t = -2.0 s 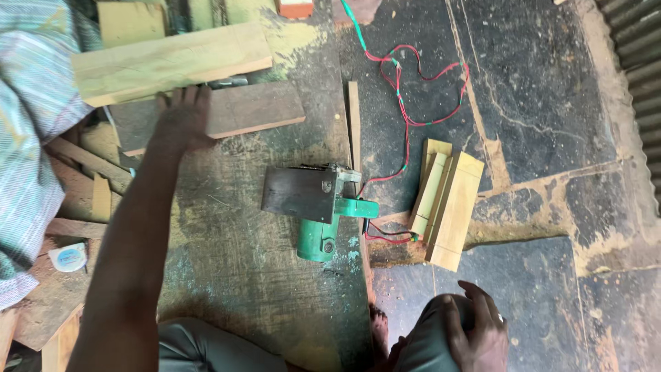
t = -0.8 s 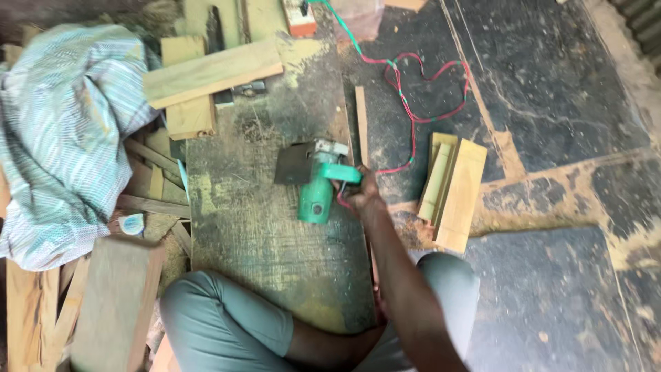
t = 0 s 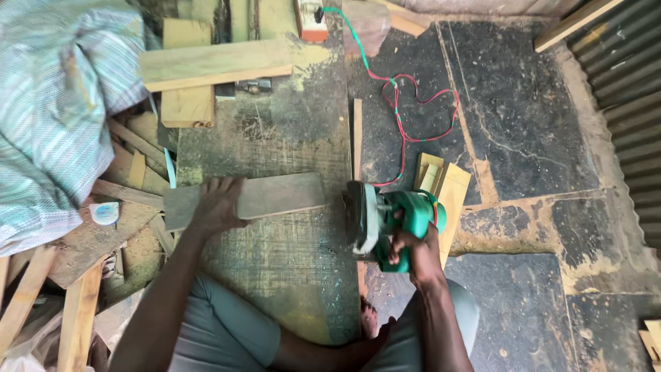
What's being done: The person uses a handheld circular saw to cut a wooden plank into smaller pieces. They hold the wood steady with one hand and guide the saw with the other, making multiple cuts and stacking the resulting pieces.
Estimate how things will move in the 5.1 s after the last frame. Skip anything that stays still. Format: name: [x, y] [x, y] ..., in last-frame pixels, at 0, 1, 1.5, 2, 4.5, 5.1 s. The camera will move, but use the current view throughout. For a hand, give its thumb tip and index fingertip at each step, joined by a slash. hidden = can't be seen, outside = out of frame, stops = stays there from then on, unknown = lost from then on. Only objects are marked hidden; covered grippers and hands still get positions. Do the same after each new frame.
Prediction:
dark brown wooden plank: [248, 199] [251, 183] [254, 196] [252, 192] hidden [256, 192]
green handheld circular saw: [395, 221] [387, 200] [362, 188] [329, 196] [294, 205] [293, 199]
left hand: [251, 231]/[242, 176] [248, 198]/[255, 171] [256, 223]/[256, 174] [260, 224]/[258, 171] unknown
right hand: [399, 238]/[396, 216] [407, 252]/[405, 227] [394, 249]/[394, 221] [367, 256]/[365, 229] [334, 227]/[338, 232] [331, 224]/[333, 229]

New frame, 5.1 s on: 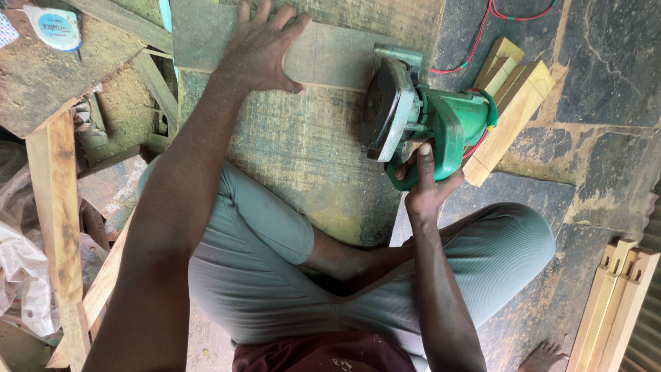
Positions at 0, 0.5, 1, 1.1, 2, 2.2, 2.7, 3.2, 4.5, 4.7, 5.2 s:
green handheld circular saw: [426, 119] [426, 113] [428, 111] [425, 109] [428, 93] [427, 91] [431, 85] [434, 78] [434, 59] [435, 54] [439, 31]
right hand: [425, 146]/[418, 148] [426, 144]/[419, 148] [426, 140]/[419, 145] [426, 138]/[419, 143] [426, 123]/[420, 127] [427, 121]/[419, 125] [430, 112]/[422, 119] [431, 104]/[423, 114] [436, 85]/[428, 97] [437, 78]/[429, 89] [445, 46]/[434, 60]

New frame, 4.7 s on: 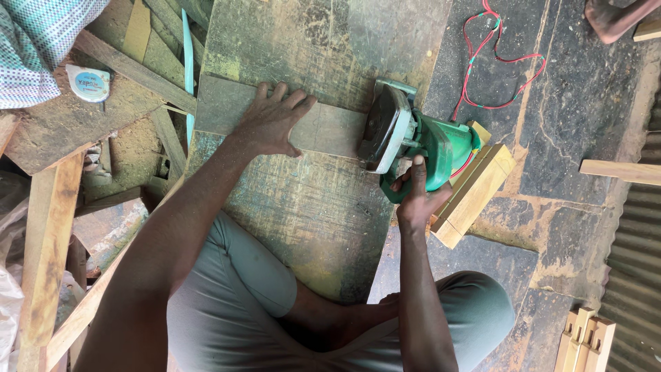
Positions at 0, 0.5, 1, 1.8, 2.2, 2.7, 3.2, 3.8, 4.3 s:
dark brown wooden plank: [301, 124] [294, 123] [293, 120] [332, 134] [328, 153] [284, 109] [297, 99] stops
green handheld circular saw: [417, 138] [420, 123] [480, 143] [506, 180] [503, 186] [488, 180] [427, 168] [411, 161] [406, 157]
left hand: [296, 162]/[311, 98] [295, 163]/[311, 100] [294, 160]/[307, 96] [351, 151]/[339, 126] [296, 166]/[350, 156] [298, 147]/[302, 84] [305, 134]/[299, 70] stops
right hand: [419, 158]/[412, 165] [425, 135]/[417, 143] [514, 143]/[498, 148] [533, 179]/[527, 176] [526, 183]/[521, 178] [512, 182]/[505, 180] [435, 187]/[432, 184] [416, 185]/[414, 184] [409, 180]/[407, 178]

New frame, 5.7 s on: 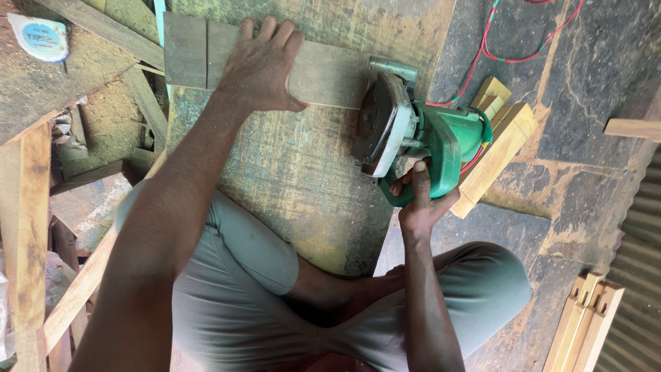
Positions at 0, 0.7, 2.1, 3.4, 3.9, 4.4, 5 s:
dark brown wooden plank: [288, 67] [276, 66] [269, 64] [266, 58] [262, 56] [260, 46] [307, 61]
green handheld circular saw: [420, 134] [419, 122] [421, 102] [422, 83] [424, 71] [425, 45] [507, 119]
right hand: [420, 165]/[417, 164] [419, 155]/[416, 153] [423, 130]/[420, 131] [426, 108]/[421, 111] [428, 95]/[425, 98] [432, 62]/[424, 71] [556, 119]/[549, 122]

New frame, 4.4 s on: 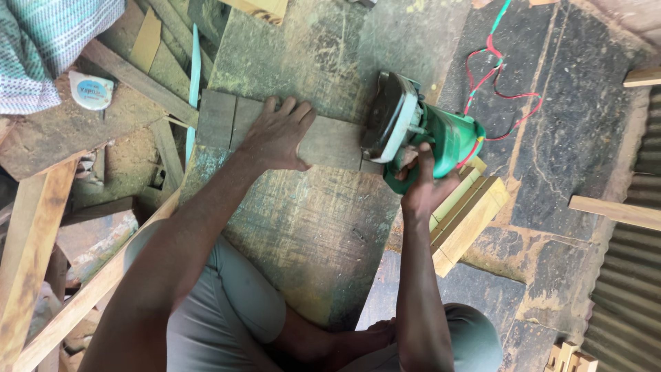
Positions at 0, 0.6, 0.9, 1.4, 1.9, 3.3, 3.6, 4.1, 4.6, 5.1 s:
dark brown wooden plank: [293, 136] [334, 160] [367, 226] [362, 322] [347, 288] outside outside outside [346, 253] [320, 213]
green handheld circular saw: [420, 130] [491, 194] [505, 211] [504, 224] [461, 257] [411, 230] [403, 238] [399, 244] [415, 262] [414, 258]
left hand: [302, 173]/[308, 113] [304, 170]/[306, 100] [296, 171]/[294, 111] [288, 208]/[300, 159] [286, 195]/[305, 137] [300, 155]/[303, 117] [337, 124]/[339, 87] [338, 108]/[336, 79] [310, 196]/[306, 130] [309, 195]/[309, 132]
right hand: [426, 144]/[419, 150] [533, 198]/[526, 199] [541, 215]/[538, 219] [541, 230]/[539, 230] [479, 275]/[481, 261] [405, 241]/[410, 235] [395, 242]/[391, 238] [395, 242]/[395, 237] [419, 272]/[413, 267] [410, 276]/[406, 272]

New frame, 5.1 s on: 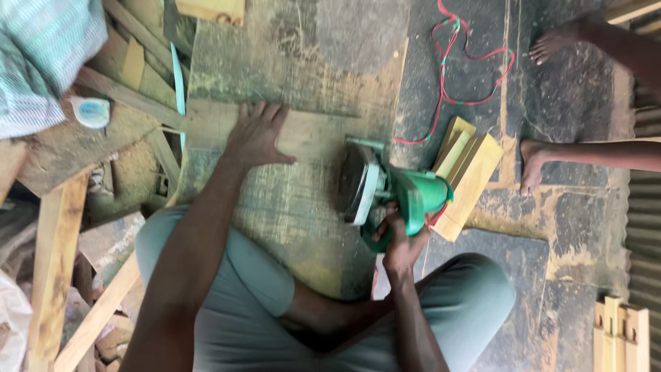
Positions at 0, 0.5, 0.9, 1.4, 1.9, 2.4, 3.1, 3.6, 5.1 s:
dark brown wooden plank: [277, 132] [270, 129] [273, 129] [272, 129] [267, 128] [263, 128] [265, 125] stops
green handheld circular saw: [393, 193] [390, 187] [389, 180] [390, 175] [388, 172] [386, 168] [385, 160] [386, 154] [389, 137]
right hand: [392, 210]/[389, 209] [390, 206]/[389, 206] [391, 202]/[388, 201] [390, 198]/[388, 196] [388, 196]/[388, 195] [389, 192]/[389, 190] [388, 186]/[388, 182] [387, 179]/[386, 177] [391, 159]/[388, 160]

